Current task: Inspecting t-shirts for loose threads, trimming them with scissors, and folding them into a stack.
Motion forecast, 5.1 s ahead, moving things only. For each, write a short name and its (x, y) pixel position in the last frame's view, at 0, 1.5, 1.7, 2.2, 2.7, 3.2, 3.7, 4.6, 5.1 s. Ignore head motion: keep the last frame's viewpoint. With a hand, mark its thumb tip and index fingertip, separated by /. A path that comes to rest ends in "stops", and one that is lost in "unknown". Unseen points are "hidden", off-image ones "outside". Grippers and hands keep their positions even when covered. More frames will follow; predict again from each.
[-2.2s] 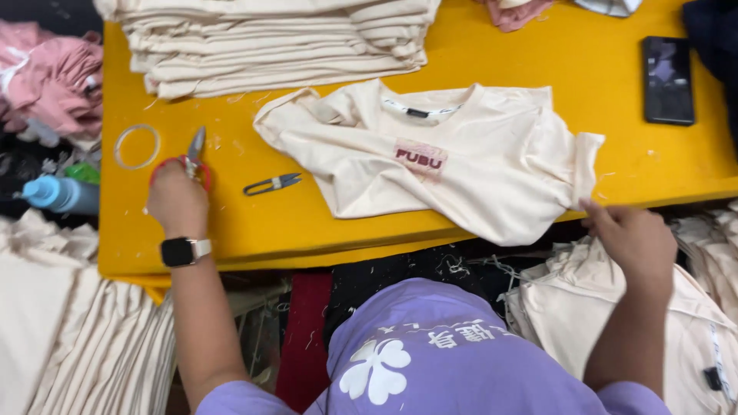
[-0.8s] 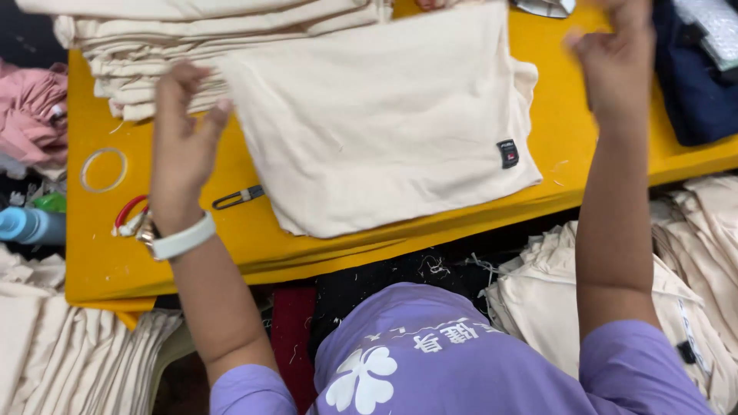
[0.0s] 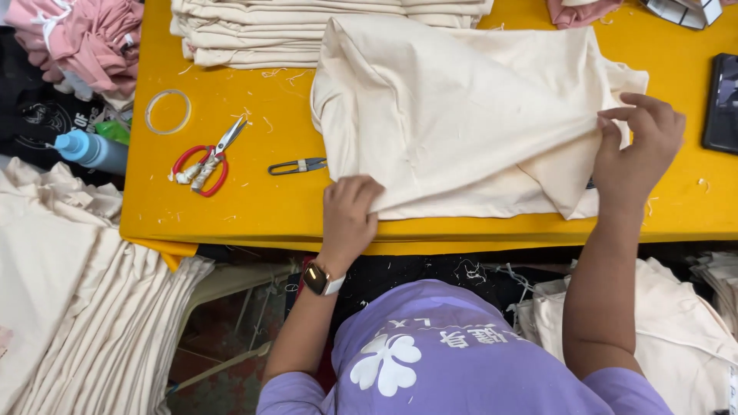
cream FUBU t-shirt: (467, 115) (486, 124) (484, 123) (480, 118) (436, 125) (419, 134) (415, 138) (407, 147) (404, 145)
black thread snips: (297, 166) (395, 136) (348, 122) (277, 157) (277, 157) (277, 157) (267, 152) (251, 144) (485, 128)
left hand: (365, 205)/(378, 188) (399, 143)/(388, 133) (350, 137)/(343, 127) (395, 187)/(398, 170) (258, 174)/(253, 161) (270, 188)/(262, 175) (287, 192)/(267, 173) (239, 162)/(231, 161) (489, 141)/(492, 126)
right hand: (601, 112)/(604, 119) (412, 127)/(416, 130) (423, 131)/(424, 128) (436, 189)/(437, 173) (588, 187)/(605, 175) (587, 207)/(592, 189) (597, 225)/(591, 218) (577, 214)/(579, 210) (572, 207)/(577, 208)

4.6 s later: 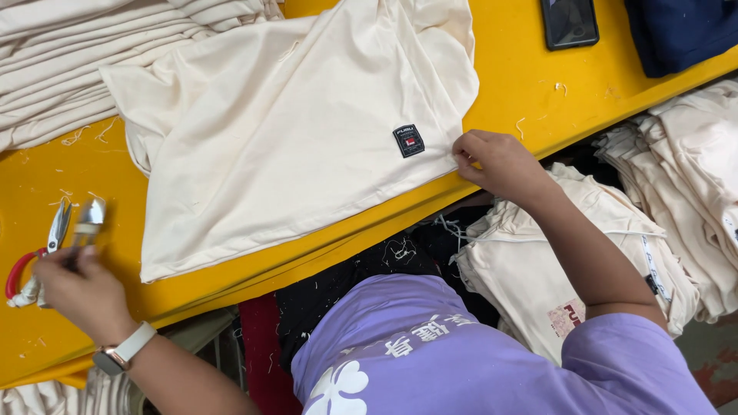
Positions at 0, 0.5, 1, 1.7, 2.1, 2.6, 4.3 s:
cream FUBU t-shirt: (302, 138) (297, 139) (287, 144) (280, 120) (294, 118) (306, 131) (306, 131)
black thread snips: (85, 228) (313, 123) (433, 157) (437, 153) (421, 168) (420, 170) (90, 210)
left hand: (88, 251)/(74, 255) (325, 134)/(325, 115) (436, 164)/(422, 154) (432, 166)/(425, 152) (421, 179)/(413, 161) (421, 179)/(414, 163) (96, 228)/(75, 206)
right hand: (461, 162)/(462, 157) (450, 159)/(456, 158) (460, 155)/(460, 153) (461, 154)/(461, 150) (477, 145)/(476, 151) outside (529, 106)/(528, 95)

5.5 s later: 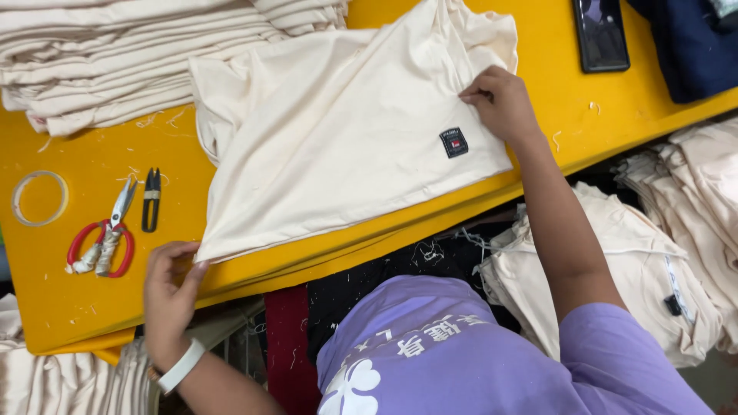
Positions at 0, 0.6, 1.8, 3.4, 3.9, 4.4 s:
cream FUBU t-shirt: (357, 133) (348, 140) (377, 128) (405, 103) (405, 109) (397, 108)
left hand: (197, 263)/(185, 245) (145, 227)/(125, 218) (194, 241)/(192, 232) (188, 215)/(157, 172) (209, 234)/(210, 181) (223, 220)/(180, 201)
right hand: (468, 99)/(462, 98) (507, 159)/(507, 158) (508, 149)/(497, 148) (636, 88)/(610, 51) unknown

